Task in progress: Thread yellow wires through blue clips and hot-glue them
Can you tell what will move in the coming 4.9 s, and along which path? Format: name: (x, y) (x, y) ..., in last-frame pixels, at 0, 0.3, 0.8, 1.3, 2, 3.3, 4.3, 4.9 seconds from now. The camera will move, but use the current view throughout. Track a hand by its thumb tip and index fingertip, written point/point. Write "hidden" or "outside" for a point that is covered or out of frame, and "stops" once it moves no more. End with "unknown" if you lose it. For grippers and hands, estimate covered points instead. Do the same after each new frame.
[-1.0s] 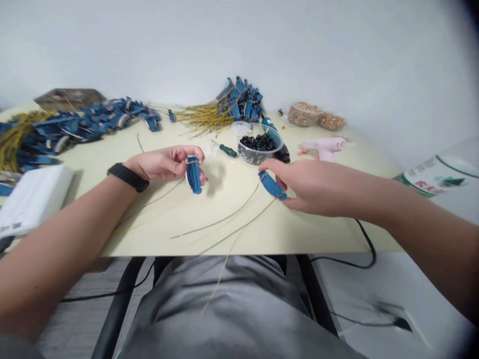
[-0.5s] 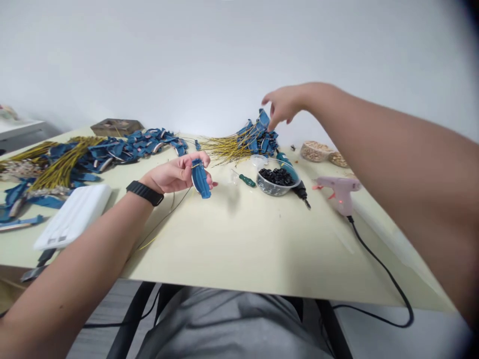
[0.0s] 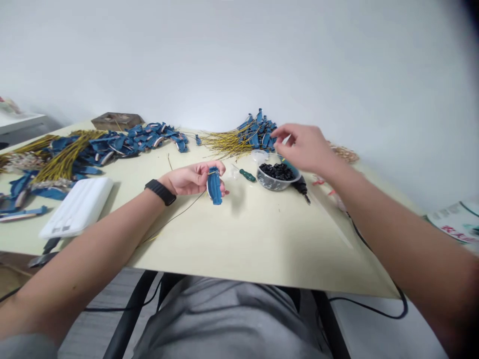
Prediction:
blue clip with yellow wire: (215, 186) (231, 200) (233, 207) (235, 210) (260, 211) (306, 221) (304, 220) (300, 219)
left hand: (208, 177)/(220, 176) (222, 192)/(232, 188) (226, 196)/(232, 195) (228, 198)/(234, 198) (254, 207)/(243, 206) (296, 214)/(283, 207) (305, 241)/(298, 205) (304, 239)/(289, 205)
right hand: (279, 146)/(270, 139) (239, 215)/(238, 175) (223, 227)/(220, 185) (226, 227)/(220, 187) (251, 228)/(244, 194) (289, 235)/(284, 205) (306, 212)/(301, 213) (290, 209)/(296, 212)

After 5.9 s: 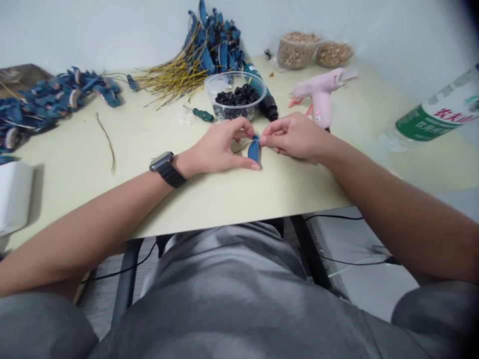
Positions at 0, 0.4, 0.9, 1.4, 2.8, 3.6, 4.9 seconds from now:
blue clip with yellow wire: (254, 151) (254, 150) (264, 149) (229, 148) (151, 149) hidden (167, 147)
thin yellow wire: (109, 142) (109, 142) (109, 142) (109, 142) (112, 154) (160, 150) (147, 215)
left hand: (267, 172)/(254, 139) (266, 172)/(253, 138) (275, 171)/(256, 140) (248, 171)/(229, 139) (114, 159)/(117, 157) (160, 155)/(156, 143) (149, 166)/(154, 151)
right hand: (251, 144)/(262, 146) (254, 139)/(265, 144) (268, 111)/(278, 125) (272, 120)/(279, 129) (215, 94)/(224, 106) (164, 142)/(187, 140) (178, 165)/(187, 177)

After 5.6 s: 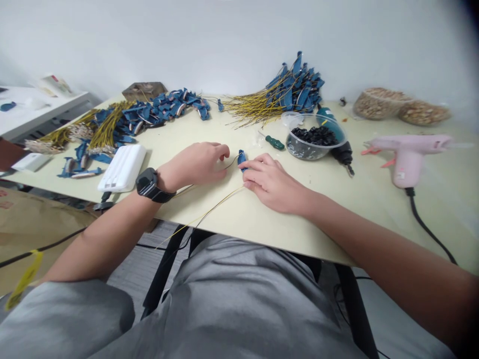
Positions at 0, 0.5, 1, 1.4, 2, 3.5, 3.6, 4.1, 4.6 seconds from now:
thin yellow wire: (210, 210) (209, 210) (210, 211) (209, 211) (208, 211) (210, 176) (210, 177) (212, 187) (210, 187)
left hand: (223, 169)/(226, 161) (217, 163)/(221, 156) (210, 157)/(215, 152) (207, 149)/(211, 148) (202, 139)/(209, 139) (244, 155)/(233, 149) (248, 159)/(239, 146) (250, 176)/(242, 154) (249, 178)/(248, 154)
right hand: (245, 181)/(244, 190) (245, 181)/(245, 190) (245, 181)/(245, 190) (245, 181)/(245, 191) (245, 181)/(245, 190) (250, 170)/(252, 176) (251, 171)/(252, 176) (253, 172)/(252, 179) (254, 174)/(253, 179)

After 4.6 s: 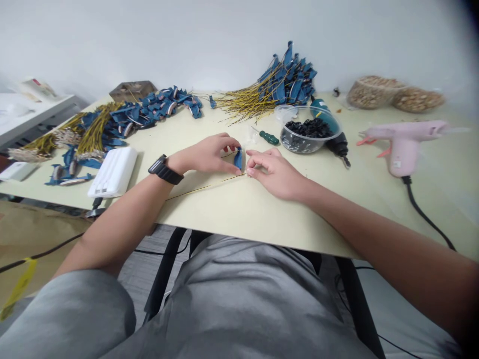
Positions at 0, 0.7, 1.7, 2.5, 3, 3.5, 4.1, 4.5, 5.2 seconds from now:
blue clip with yellow wire: (239, 159) (240, 159) (240, 160) (238, 171) (238, 170) (239, 170) (241, 168) (242, 162) (243, 161)
thin yellow wire: (206, 186) (206, 188) (203, 184) (190, 167) (191, 174) (194, 175) (192, 177) (192, 178) (198, 177)
left hand: (244, 175)/(242, 151) (243, 175)/(244, 152) (237, 162)/(233, 158) (227, 166)/(223, 170) (228, 176)/(226, 179) (230, 177)/(229, 179) (232, 176)/(240, 173) (233, 172)/(243, 168) (235, 169)/(242, 168)
right hand: (250, 171)/(249, 176) (249, 171)/(247, 176) (250, 168)/(249, 173) (243, 161)/(248, 169) (242, 175)/(244, 178) (245, 173)/(245, 177) (244, 171)/(246, 176) stops

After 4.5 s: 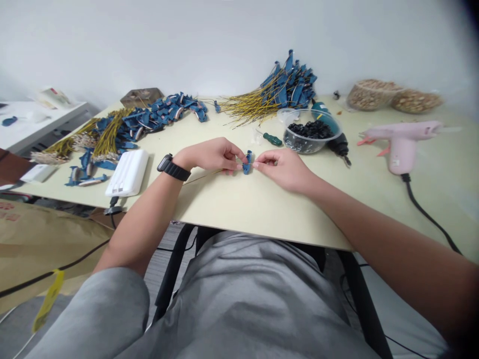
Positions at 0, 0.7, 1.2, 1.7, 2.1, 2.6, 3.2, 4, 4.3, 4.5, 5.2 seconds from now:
thin yellow wire: (201, 177) (206, 177) (207, 175) (208, 172) (209, 171) (206, 170) (184, 153) stops
right hand: (253, 166)/(254, 171) (252, 168)/(251, 174) (253, 169)/(250, 174) (252, 168)/(250, 173) (250, 167)/(253, 171) (250, 167)/(252, 171) (250, 168)/(252, 172) (250, 168)/(251, 172) (249, 168)/(250, 171) (249, 167)/(253, 162) (243, 173)/(248, 143)

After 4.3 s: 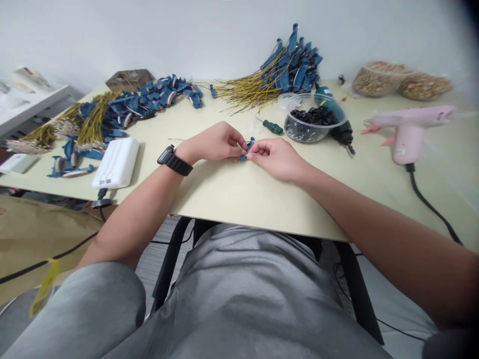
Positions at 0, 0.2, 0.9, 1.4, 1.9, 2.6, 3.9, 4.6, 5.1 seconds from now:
blue clip with yellow wire: (249, 149) (249, 147) (251, 148) (252, 143) (255, 136) (266, 118) (268, 110) stops
thin yellow wire: (177, 140) (177, 140) (178, 140) (182, 138) (185, 138) hidden (224, 173) (227, 176) (233, 175)
left hand: (242, 157)/(246, 156) (241, 156)/(246, 156) (240, 155)/(245, 157) (241, 154)/(247, 151) (244, 151)/(244, 150) (272, 129)/(251, 141) (274, 135)/(249, 138) (275, 140)/(252, 143) (274, 139)/(253, 139)
right hand: (248, 158)/(248, 161) (248, 157)/(252, 152) (241, 163)/(247, 131) (246, 159)/(247, 128) (251, 154)/(253, 119) (252, 138)/(268, 99) (253, 135)/(266, 88) (251, 142)/(270, 81) (248, 141)/(273, 79)

